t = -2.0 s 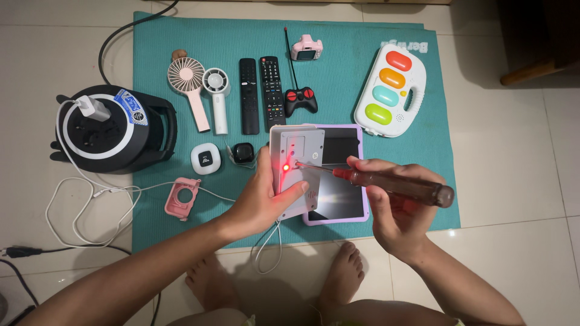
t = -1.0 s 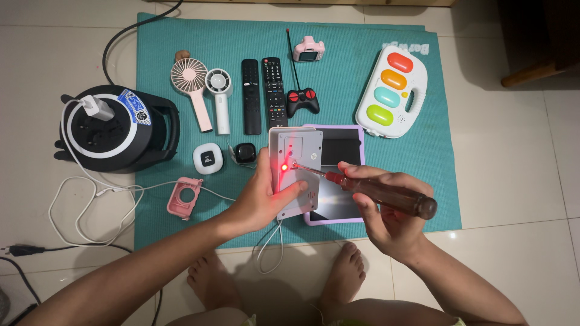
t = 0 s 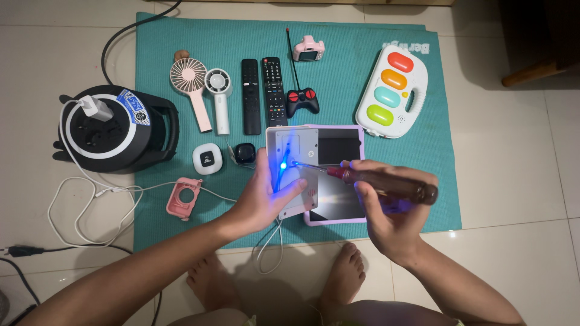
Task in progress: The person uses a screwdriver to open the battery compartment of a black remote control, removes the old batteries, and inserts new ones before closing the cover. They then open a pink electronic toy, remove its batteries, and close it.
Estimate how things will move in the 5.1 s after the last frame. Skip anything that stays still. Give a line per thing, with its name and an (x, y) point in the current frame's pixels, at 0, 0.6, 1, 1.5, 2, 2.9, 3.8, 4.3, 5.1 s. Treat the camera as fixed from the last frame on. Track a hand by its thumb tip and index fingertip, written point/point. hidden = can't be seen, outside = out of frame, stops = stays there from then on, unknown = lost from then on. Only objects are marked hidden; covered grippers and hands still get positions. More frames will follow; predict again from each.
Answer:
gray electronic toy with flashing light: (293, 169) (292, 170) (277, 162) (270, 163) (259, 164) (288, 160) (271, 172) (268, 172) (265, 170)
screwdriver with red-brown handle: (365, 178) (364, 182) (349, 171) (331, 173) (308, 188) (326, 194) (318, 187) (309, 187) (313, 185)
gray battery cover: (292, 192) (293, 191) (282, 183) (274, 183) (262, 183) hidden (271, 190) (268, 190) (265, 188)
left hand: (303, 181)/(284, 155) (302, 182)/(280, 162) (288, 174)/(265, 159) (278, 176)/(257, 157) (265, 178)/(247, 154) (272, 182)/(271, 154) (275, 184)/(262, 157) (272, 182)/(259, 159) (268, 182)/(255, 155)
right hand: (363, 185)/(391, 170) (359, 184)/(381, 169) (350, 182)/(357, 173) (341, 188)/(343, 173) (322, 212)/(331, 196) (331, 204)/(323, 192) (332, 198)/(325, 187) (323, 197)/(319, 180) (322, 192)/(324, 188)

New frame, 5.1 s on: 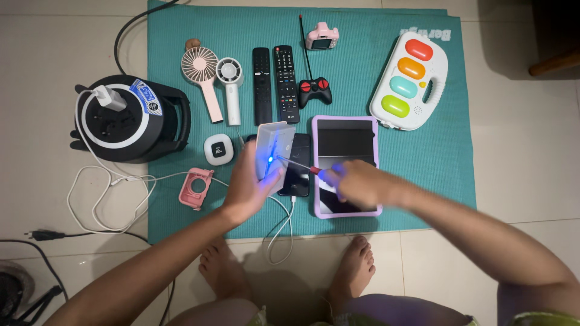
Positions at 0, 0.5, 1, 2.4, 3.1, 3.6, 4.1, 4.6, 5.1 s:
gray electronic toy with flashing light: (275, 158) (271, 159) (269, 160) (264, 172) (265, 179) (270, 177) (272, 175) (267, 175) (268, 180)
screwdriver with red-brown handle: (323, 174) (318, 173) (316, 169) (313, 183) (307, 190) (310, 189) (312, 186) (306, 185) (306, 185)
gray battery cover: (275, 176) (272, 177) (271, 177) (265, 187) (264, 194) (269, 192) (272, 191) (269, 190) (267, 194)
left hand: (277, 170)/(264, 143) (277, 170)/(264, 143) (277, 169)/(262, 147) (268, 181)/(255, 160) (271, 189)/(258, 169) (274, 187)/(265, 167) (277, 187)/(267, 158) (273, 185)/(262, 159) (271, 191)/(261, 169)
right hand: (333, 181)/(334, 177) (337, 186)/(333, 174) (339, 182)/(331, 163) (314, 187)/(315, 186) (311, 191)/(315, 197) (317, 192)/(315, 191) (318, 195)/(328, 193) (323, 206)/(314, 188) (309, 197)/(312, 192)

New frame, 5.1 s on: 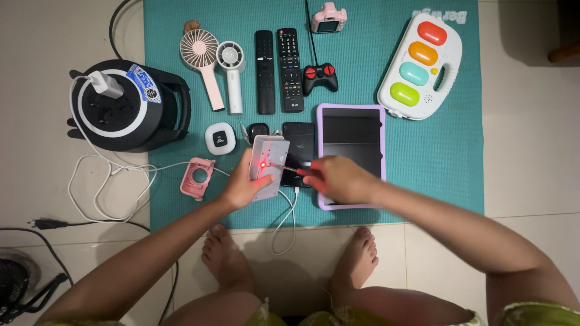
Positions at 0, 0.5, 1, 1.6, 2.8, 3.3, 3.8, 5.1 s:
gray electronic toy with flashing light: (269, 168) (266, 167) (272, 162) (277, 156) (280, 156) (293, 158) (294, 153) (307, 165)
screwdriver with red-brown handle: (308, 174) (308, 172) (314, 175) (320, 166) (334, 171) (310, 138) (314, 126) (420, 161)
gray battery cover: (268, 182) (265, 181) (270, 177) (277, 172) (281, 174) hidden hidden (303, 180)
left hand: (273, 179)/(262, 156) (271, 177)/(260, 155) (274, 174)/(264, 149) (281, 167)/(269, 144) (289, 167)/(274, 144) (301, 169)/(287, 148) (304, 167)/(285, 148) (308, 174)/(303, 146)
right hand: (311, 186)/(314, 180) (309, 178)/(313, 174) (313, 173)/(311, 186) (324, 183)/(322, 163) (375, 206)/(343, 173) (303, 159)/(309, 158) (305, 159)/(308, 154) (416, 171)/(433, 161)

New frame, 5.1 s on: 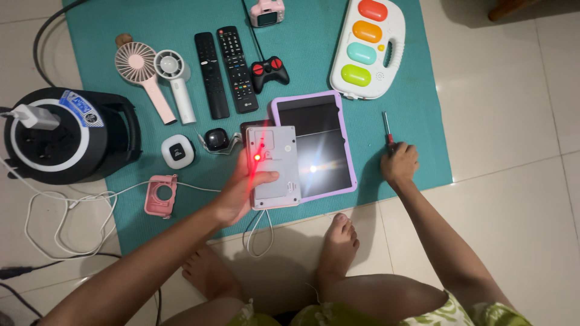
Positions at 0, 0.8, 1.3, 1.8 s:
gray battery cover: (272, 183) (327, 169) (371, 151) hidden
left hand: (274, 176)/(267, 148) (252, 151)/(261, 148) (286, 185)/(261, 138) (273, 168)/(263, 146)
right hand: (387, 151)/(401, 140) (309, 182)/(334, 149) (361, 158)/(378, 141) (328, 161)/(324, 134)

